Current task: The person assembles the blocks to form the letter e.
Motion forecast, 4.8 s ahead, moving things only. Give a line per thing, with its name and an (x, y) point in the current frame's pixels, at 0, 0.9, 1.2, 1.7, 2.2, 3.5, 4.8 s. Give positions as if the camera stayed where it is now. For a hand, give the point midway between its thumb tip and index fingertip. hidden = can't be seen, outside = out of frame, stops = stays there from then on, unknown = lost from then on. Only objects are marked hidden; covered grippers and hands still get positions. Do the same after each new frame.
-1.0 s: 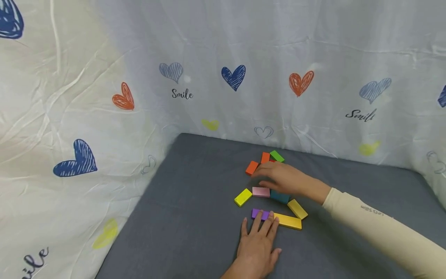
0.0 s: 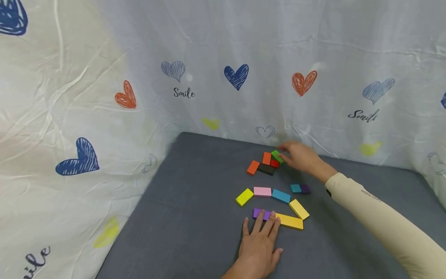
right hand: (278, 153) (278, 156) (281, 162) (294, 198) (305, 230) (307, 234) (309, 234)

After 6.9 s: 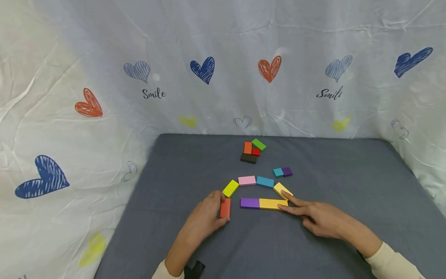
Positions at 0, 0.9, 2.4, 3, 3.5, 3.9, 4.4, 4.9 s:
left hand: (225, 212) (227, 210) (251, 171) (274, 165) (277, 169) (279, 173) (277, 173) (269, 176)

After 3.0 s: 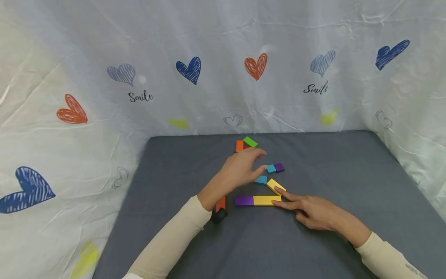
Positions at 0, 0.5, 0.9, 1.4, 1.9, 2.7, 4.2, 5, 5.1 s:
small teal square block: (270, 168) (270, 168) (271, 168) (270, 167) (262, 171) (236, 198) (230, 200) stops
left hand: (265, 162) (268, 166) (270, 169) (269, 169) (260, 173) (234, 200) (231, 201) (229, 179) (229, 174)

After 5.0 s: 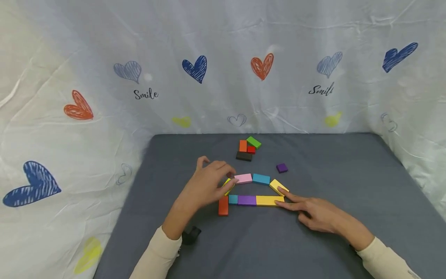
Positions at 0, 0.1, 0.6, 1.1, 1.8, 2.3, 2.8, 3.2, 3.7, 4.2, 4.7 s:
black rectangular block: (244, 156) (244, 156) (244, 156) (244, 156) (246, 156) (237, 156) (227, 196) (221, 230) (220, 234) (221, 231) (223, 228)
left hand: (233, 179) (233, 173) (242, 149) (243, 156) (242, 157) (233, 160) (223, 201) (219, 235) (221, 241) (222, 248) (223, 244)

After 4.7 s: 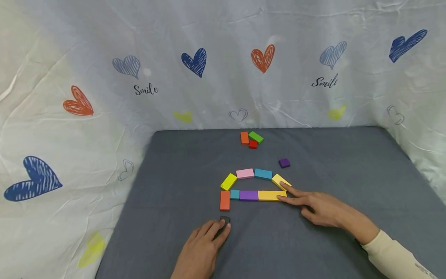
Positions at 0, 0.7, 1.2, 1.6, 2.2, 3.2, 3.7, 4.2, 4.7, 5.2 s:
left hand: (224, 239) (233, 236) (235, 234) (235, 234) (236, 235) (237, 191) (238, 151) (242, 135) (246, 139) (245, 138)

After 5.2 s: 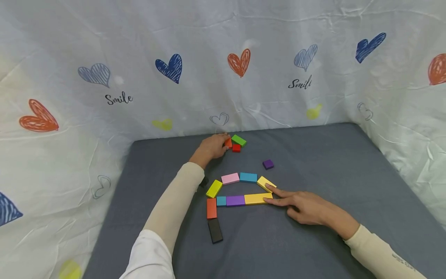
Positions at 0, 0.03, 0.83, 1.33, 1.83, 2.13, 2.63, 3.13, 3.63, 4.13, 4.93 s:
coral orange rectangular block: (228, 143) (228, 143) (223, 141) (223, 173) (237, 234) (239, 245) (240, 245) (234, 248) (231, 250) stops
left hand: (228, 142) (228, 142) (222, 143) (222, 174) (238, 235) (241, 246) (240, 273) (237, 278) outside stops

